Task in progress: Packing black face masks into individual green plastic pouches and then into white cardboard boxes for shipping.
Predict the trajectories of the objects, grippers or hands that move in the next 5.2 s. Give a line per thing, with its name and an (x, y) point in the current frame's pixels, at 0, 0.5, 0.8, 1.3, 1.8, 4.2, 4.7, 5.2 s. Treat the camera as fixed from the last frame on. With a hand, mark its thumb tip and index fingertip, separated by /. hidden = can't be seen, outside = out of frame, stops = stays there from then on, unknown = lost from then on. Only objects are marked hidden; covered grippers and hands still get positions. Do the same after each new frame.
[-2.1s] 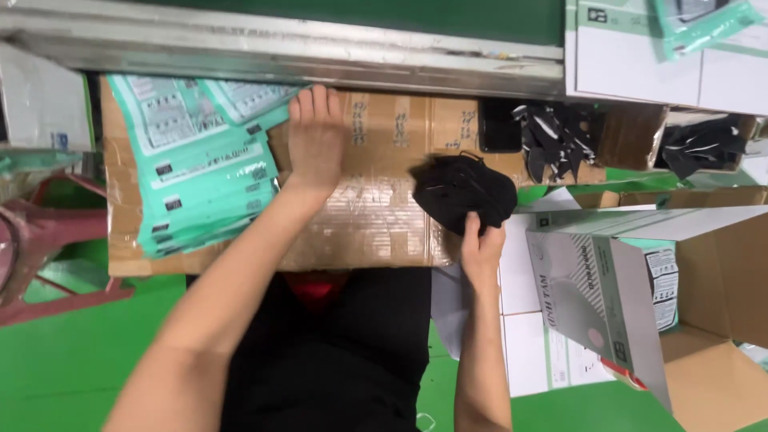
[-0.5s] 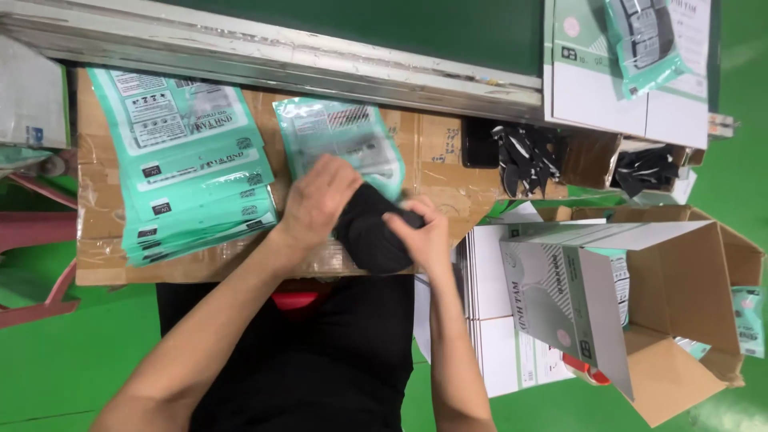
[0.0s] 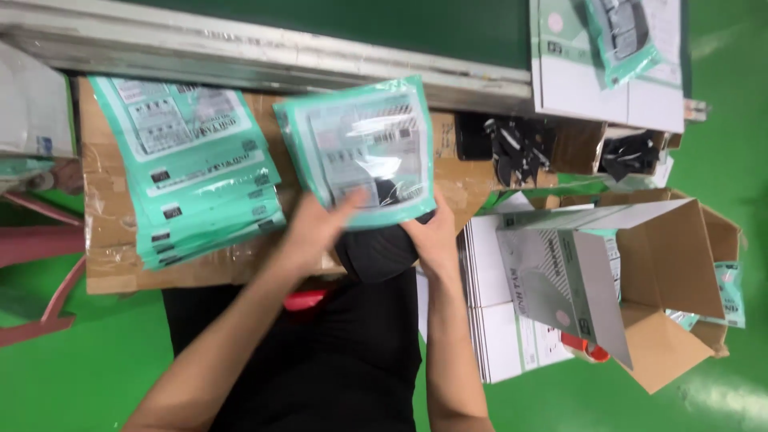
stack of black face masks: (382, 234) (423, 162) (409, 206) (376, 304) (396, 287) hidden hidden hidden
green plastic pouch: (364, 154) (395, 166) (390, 223) (413, 280) (423, 271) hidden hidden hidden
stack of flattened white boxes: (607, 62) (607, 62) (607, 62) (607, 62) (607, 62) (624, 44) (613, 57) (617, 80)
left hand: (360, 193)/(360, 179) (397, 239)/(401, 227) (388, 289)/(396, 264) (362, 250)/(357, 246) (408, 253)/(413, 238) unknown
right hand: (401, 209)/(416, 182) (420, 228)/(413, 221) (420, 257)/(436, 237) (498, 270)/(500, 267) (473, 251)/(475, 250) (554, 127)/(547, 79) (547, 129)/(533, 94) (421, 97)/(413, 33)

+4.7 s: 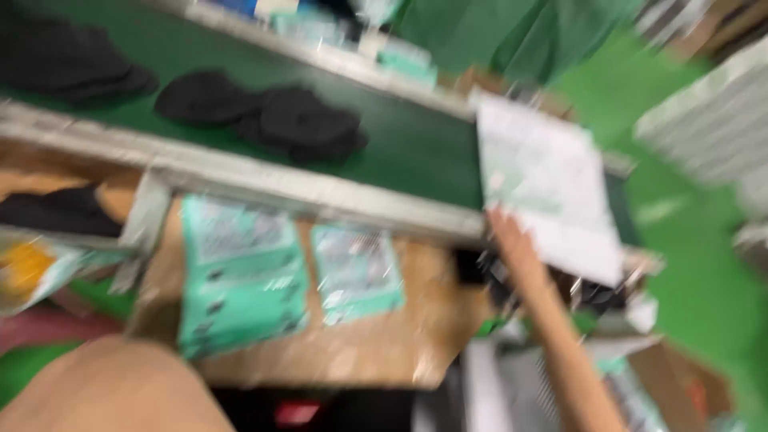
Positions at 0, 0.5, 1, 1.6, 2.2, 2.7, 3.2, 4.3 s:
green plastic pouch: (358, 272) (358, 272) (358, 272) (358, 272) (358, 272) (342, 275) (353, 283) (401, 290)
stack of black face masks: (294, 122) (294, 122) (276, 118) (430, 318) (411, 336) (394, 331) (407, 331) (427, 287)
right hand: (512, 238)/(496, 212) (410, 222)/(401, 181) (303, 137)/(296, 124) (411, 350)/(447, 300) (404, 357)/(427, 316) (420, 321)/(419, 309) (419, 320)/(420, 309) (428, 339)/(416, 337)

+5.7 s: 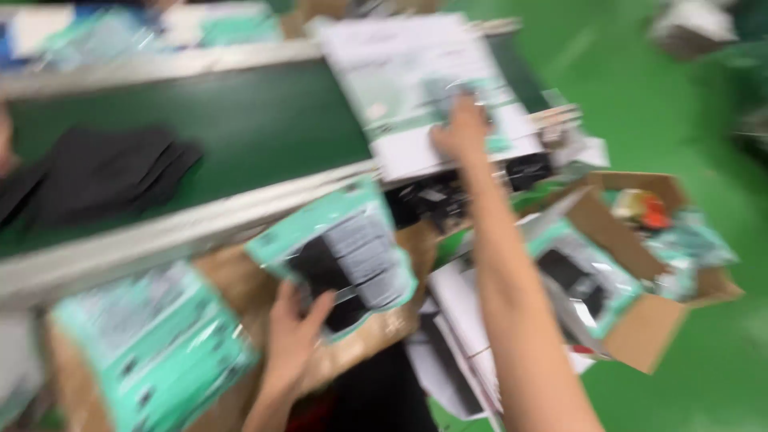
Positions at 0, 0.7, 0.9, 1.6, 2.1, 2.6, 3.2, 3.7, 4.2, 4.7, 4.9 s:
green plastic pouch: (340, 258) (625, 253) (687, 274) (578, 303) (584, 333) hidden hidden hidden hidden hidden hidden
stack of black face masks: (326, 282) (599, 272) (677, 303) (548, 286) (579, 344) hidden hidden hidden hidden hidden hidden
green pouch of black masks: (468, 110) (638, 217) (685, 238) hidden hidden hidden hidden hidden hidden hidden hidden
white cardboard box: (588, 276) (588, 276) (595, 292) (594, 306) (576, 334) (557, 328) (539, 313) (523, 314) (544, 315) (564, 319) (565, 319)
black fabric scrap: hidden hidden hidden hidden hidden hidden hidden (438, 236) (543, 316) stops
left hand: (330, 300)/(314, 267) (551, 314)/(533, 251) (560, 327)/(586, 304) (542, 276)/(571, 235) (582, 364)/(604, 331) (573, 353)/(603, 321) (527, 312)/(536, 272) (524, 304)/(523, 272) (520, 305)/(536, 272) (524, 302)/(546, 284) (528, 303)/(549, 287)
right hand: (444, 124)/(456, 93) (637, 283)/(647, 248) (692, 292)/(696, 258) (529, 306)/(552, 259) (696, 378)/(696, 368) (622, 291)/(612, 272) (536, 248)/(535, 240) (441, 251)/(449, 240) (565, 319)/(558, 312) (583, 342)/(602, 343) (619, 343)/(617, 347)

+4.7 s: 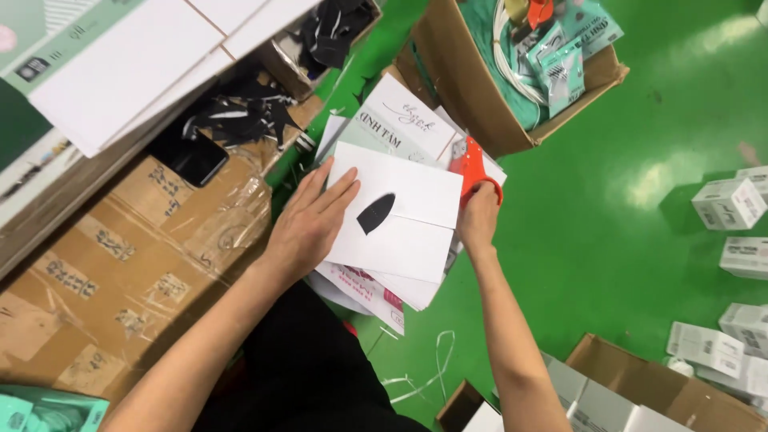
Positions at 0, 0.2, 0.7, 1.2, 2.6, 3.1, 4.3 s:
white cardboard box: (390, 216) (390, 219) (375, 221) (337, 235) (387, 224) outside hidden
black fabric scrap: (376, 212) (376, 212) (376, 212) (376, 212) (376, 212) (501, 5) hidden
red tape dispenser: (475, 170) (475, 170) (455, 207) (433, 225) (465, 244) (600, 133) (460, 180)
white cardboard box: (402, 124) (402, 124) (402, 124) (402, 124) (402, 124) (402, 124) (375, 127)
left hand: (338, 215)/(354, 184) (340, 217)/(356, 188) (340, 208)/(347, 179) (336, 201)/(335, 207) (449, 270)/(447, 253) (417, 46)/outside (323, 225)/(313, 209)
right hand: (458, 193)/(476, 187) (490, 183)/(492, 184) (490, 201)/(483, 210) (460, 216)/(453, 219) (458, 254)/(470, 245) (629, 134)/(602, 142) (451, 204)/(472, 195)

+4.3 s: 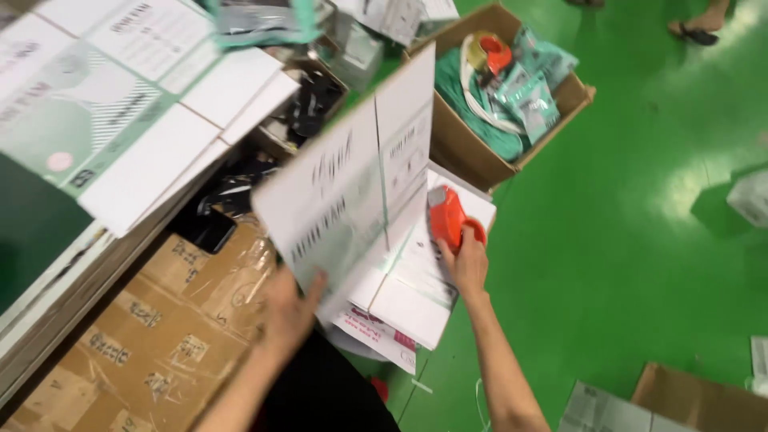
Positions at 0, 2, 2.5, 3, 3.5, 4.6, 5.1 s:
red tape dispenser: (451, 218) hidden hidden hidden (519, 183) (404, 236) (568, 267)
white cardboard box: (354, 186) (361, 224) (367, 235) (393, 239) (379, 234) (382, 261) (386, 254)
green pouch of black masks: (264, 20) outside (97, 163) stops
left hand: (318, 276)/(308, 263) (381, 247)/(380, 246) (347, 295)/(347, 290) (345, 250)/(342, 200) (337, 250)/(335, 208) (324, 254)/(307, 240) (361, 272)/(340, 194)
right hand: (446, 243)/(465, 231) (231, 14)/outside (500, 185)/(510, 128) (463, 218)/(446, 198) (533, 189)/(518, 174) (403, 225)/(411, 232) (582, 252)/(592, 258)

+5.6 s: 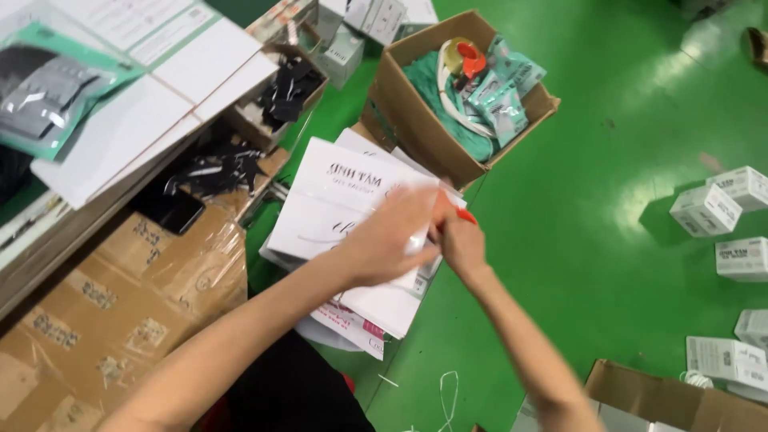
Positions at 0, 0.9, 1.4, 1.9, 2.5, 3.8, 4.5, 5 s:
red tape dispenser: (454, 214) (462, 230) hidden hidden hidden hidden hidden hidden
white cardboard box: (354, 216) (389, 212) (345, 234) (345, 193) stops
green pouch of black masks: (54, 90) (54, 90) (54, 90) (54, 90) (46, 4) outside stops
stack of flattened white boxes: (132, 84) (132, 84) (132, 84) (132, 84) (132, 84) outside outside outside
stack of black face masks: hidden hidden outside outside outside (47, 423) (37, 192) outside
left hand: (433, 253)/(440, 200) (270, 205)/(265, 187) (255, 319)/(265, 298) outside outside outside/(23, 430) (31, 179)/(27, 168) outside
right hand: (431, 230)/(447, 225) (414, 272)/(420, 262) unknown

